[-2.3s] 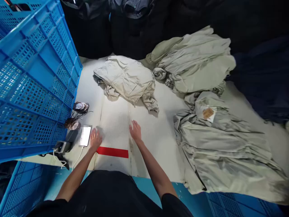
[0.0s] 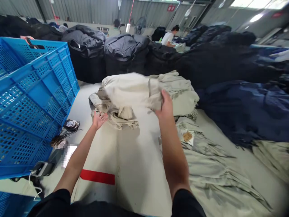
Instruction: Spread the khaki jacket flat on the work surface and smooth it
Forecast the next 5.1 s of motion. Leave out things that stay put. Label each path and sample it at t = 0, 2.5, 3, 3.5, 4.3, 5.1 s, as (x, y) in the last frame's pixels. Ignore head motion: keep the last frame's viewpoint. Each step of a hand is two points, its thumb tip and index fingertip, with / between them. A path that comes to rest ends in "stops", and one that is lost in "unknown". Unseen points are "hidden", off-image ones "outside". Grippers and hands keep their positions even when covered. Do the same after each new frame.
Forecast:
khaki hooded jacket: (133, 96) (124, 122) (125, 124) (120, 144) (114, 155) (114, 153)
left hand: (96, 111)/(104, 112) (107, 107)/(106, 107) (118, 129)/(118, 130) (88, 158)/(85, 161) (73, 173)/(75, 164) (66, 168)/(65, 159)

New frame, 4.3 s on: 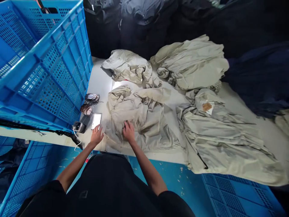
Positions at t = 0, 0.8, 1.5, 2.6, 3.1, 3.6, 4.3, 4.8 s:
khaki hooded jacket: (138, 121) (138, 119) (138, 119) (133, 121) (136, 123) (137, 126) (139, 122) (139, 122)
left hand: (103, 133)/(103, 128) (96, 131)/(94, 125) (96, 128)/(91, 122) (104, 125)/(102, 121) (114, 135)/(113, 134) (113, 104)/(109, 102) (127, 99)/(125, 96) (139, 122)/(140, 116)
right hand: (125, 128)/(125, 122) (116, 130)/(115, 127) (116, 130)/(116, 127) (156, 142)/(161, 143) (166, 141)/(168, 139) (159, 94)/(160, 96) (158, 95)/(161, 95) (179, 110)/(179, 114)

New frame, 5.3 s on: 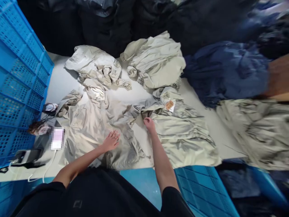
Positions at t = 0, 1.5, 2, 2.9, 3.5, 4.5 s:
khaki hooded jacket: (99, 130) (111, 133) (105, 131) stops
left hand: (119, 143)/(121, 135) (125, 147)/(124, 141) (75, 150)/(70, 143) (67, 163)/(67, 162) (70, 149)/(67, 143) (72, 147)/(71, 139)
right hand: (145, 119)/(145, 120) (184, 122)/(185, 115) (108, 136)/(110, 131) stops

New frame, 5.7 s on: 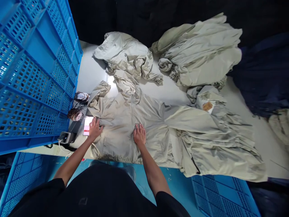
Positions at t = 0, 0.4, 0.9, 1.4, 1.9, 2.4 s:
left hand: (102, 127)/(99, 119) (103, 123)/(99, 116) (102, 126)/(99, 118) (109, 131)/(108, 123) (114, 126)/(113, 119) (123, 87)/(120, 87)
right hand: (135, 131)/(137, 125) (136, 131)/(137, 125) (136, 131)/(137, 125) (136, 131)/(137, 125) (142, 124)/(142, 121) (135, 86)/(137, 84)

